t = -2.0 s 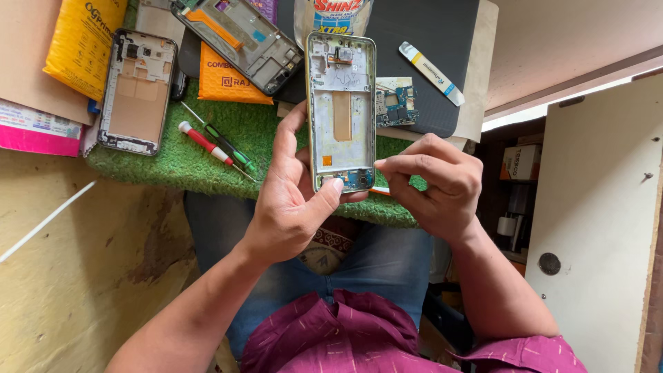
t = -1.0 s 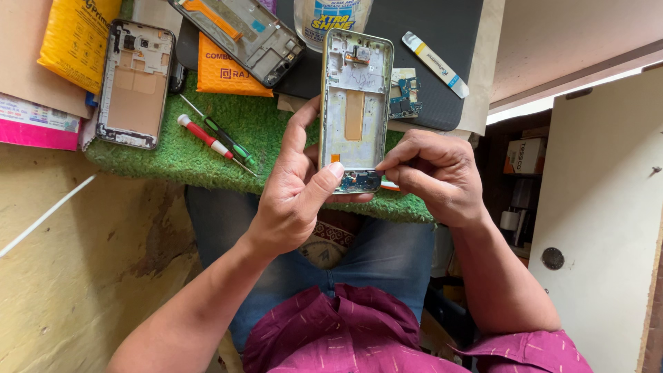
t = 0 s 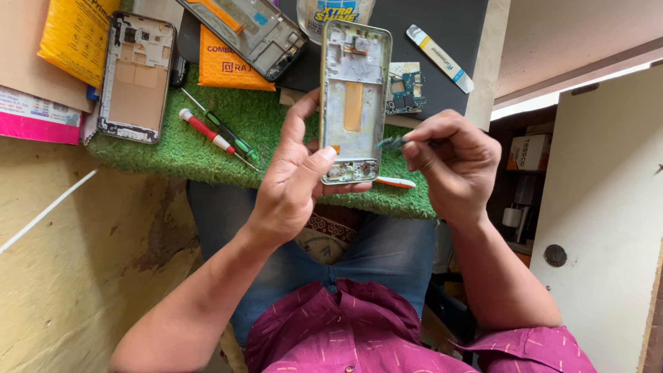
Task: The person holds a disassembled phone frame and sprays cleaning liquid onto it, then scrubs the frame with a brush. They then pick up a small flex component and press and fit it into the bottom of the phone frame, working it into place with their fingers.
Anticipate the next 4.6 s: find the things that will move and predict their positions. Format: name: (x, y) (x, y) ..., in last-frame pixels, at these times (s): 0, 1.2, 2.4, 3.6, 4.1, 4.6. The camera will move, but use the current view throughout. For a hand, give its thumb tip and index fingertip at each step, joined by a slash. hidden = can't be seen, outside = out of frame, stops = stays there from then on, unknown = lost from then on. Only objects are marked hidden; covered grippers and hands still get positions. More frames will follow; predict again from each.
pale green phone frame: (354, 103) (310, 96) (235, 67) (244, 70) (217, 71) (212, 74)
small blue circuit board: (390, 143) (393, 155) (363, 163) stops
cleaner spray bottle: (335, 11) (335, 11) (464, 59) (473, 186) (396, 69) outside
left hand: (330, 150)/(323, 89) (307, 160)/(287, 83) (187, 94)/(253, 48) (191, 93)/(261, 49) (170, 103)/(234, 48) (164, 107)/(238, 51)
right hand: (409, 144)/(415, 137) (375, 165)/(376, 148) outside (401, 136)/(396, 100) unknown

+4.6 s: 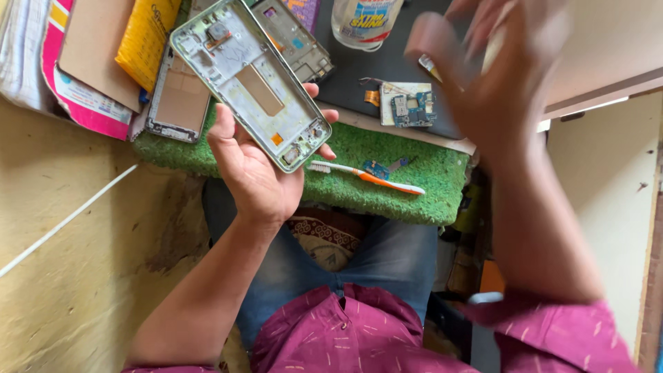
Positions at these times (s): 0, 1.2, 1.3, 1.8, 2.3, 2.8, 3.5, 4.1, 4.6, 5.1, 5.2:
pale green phone frame: (252, 85) (259, 113) (257, 111) (263, 114) (257, 111) (270, 111) (265, 114) (267, 115) (265, 115) (271, 116) (265, 115)
orange and white toothbrush: (368, 177) (354, 179) (336, 208) (366, 178) (371, 181) (381, 173) (358, 192) (368, 181) (346, 208) (371, 181) (346, 209)
left hand: (210, 110)/(274, 67) (215, 131)/(269, 84) (213, 132)/(267, 84) (219, 134)/(279, 90) (215, 139)/(271, 86) (330, 146)/(301, 90) (316, 140)/(294, 90) stops
right hand: (403, 113)/(427, 88) (365, 206)/(354, 180) (364, 209)/(351, 185) (371, 205)/(360, 180) (379, 199)/(376, 174) (387, 193)/(387, 164) (377, 201)/(365, 181) (383, 199)/(370, 182) (377, 207)/(362, 192) stops

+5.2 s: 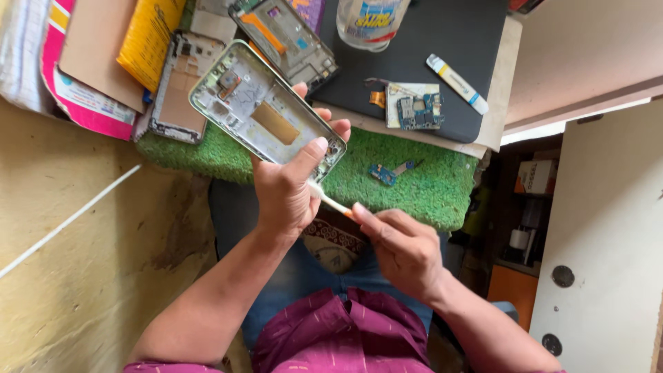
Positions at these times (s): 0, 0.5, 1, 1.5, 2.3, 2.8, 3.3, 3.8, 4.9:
pale green phone frame: (269, 116) (278, 118) (292, 125) (279, 126) (267, 122) stops
orange and white toothbrush: (349, 213) (411, 162) (392, 177) (353, 217) (373, 193) (364, 207) (360, 205) (369, 194) (408, 154)
left hand: (325, 144)/(299, 92) (327, 153)/(308, 93) (283, 148)/(324, 104) (221, 148)/(312, 102) (214, 138)/(297, 95) (213, 138)/(297, 96) (212, 140)/(295, 95) (212, 142)/(291, 98) (216, 156)/(292, 102)
right hand: (385, 209)/(368, 192) (412, 189)/(409, 167) (404, 194)/(397, 176) (377, 215)/(369, 200) (382, 211)/(373, 195) (381, 210)/(371, 195) (378, 217)/(368, 199) (381, 208)/(369, 193) (421, 169)/(417, 143)

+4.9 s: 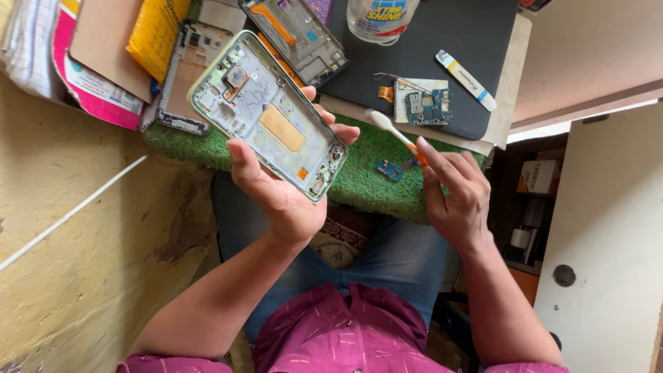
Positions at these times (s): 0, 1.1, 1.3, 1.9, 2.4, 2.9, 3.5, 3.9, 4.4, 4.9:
pale green phone frame: (271, 118) (328, 127) (333, 128) (338, 132) (336, 132) stops
small metal blade: (410, 163) (365, 180) (367, 183) (359, 189) (357, 189) (358, 193) (359, 189) (353, 192) (358, 188) (362, 186)
left hand: (225, 147)/(300, 95) (289, 126)/(354, 111) (294, 125)/(357, 114) (302, 126)/(363, 122) (300, 127)/(360, 120) (291, 127)/(355, 119) (298, 128)/(358, 118) (298, 127)/(359, 118) (294, 124)/(357, 117) (295, 125)/(354, 114)
right hand: (426, 166)/(423, 140) (382, 195)/(380, 186) (380, 190)/(376, 183) (370, 188)/(365, 185) (369, 190)/(365, 186) (368, 192)/(366, 188) (369, 187)/(369, 186) (365, 188)/(365, 185) (370, 195)/(368, 189) (374, 195)/(371, 187)

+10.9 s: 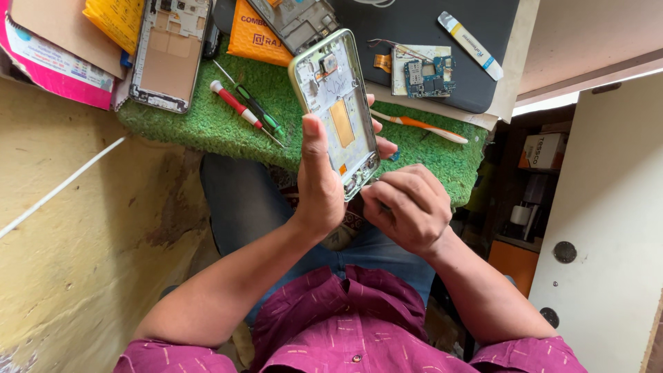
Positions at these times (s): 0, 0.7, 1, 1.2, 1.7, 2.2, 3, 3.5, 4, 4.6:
pale green phone frame: (336, 115) (336, 120) (353, 126) (369, 126) (352, 127) (349, 133) (347, 129) (340, 126) (338, 127) (334, 125)
small metal blade: (360, 189) (366, 192) (371, 195) (370, 197) (377, 190) (366, 208) (367, 212) (372, 204) stops
left hand: (297, 123)/(364, 99) (292, 142)/(367, 103) (322, 158)/(376, 114) (339, 171)/(379, 120) (316, 160)/(380, 121) (319, 191)/(368, 121) (316, 172)/(374, 124) (304, 155)/(369, 113) (297, 154)/(368, 114) (292, 151)/(365, 112)
right hand: (366, 188)/(373, 185) (370, 194)/(377, 188) (371, 199)/(371, 197) (368, 205)/(371, 200) (385, 197)/(386, 192) (379, 214)/(379, 204) (377, 217)/(377, 212) stops

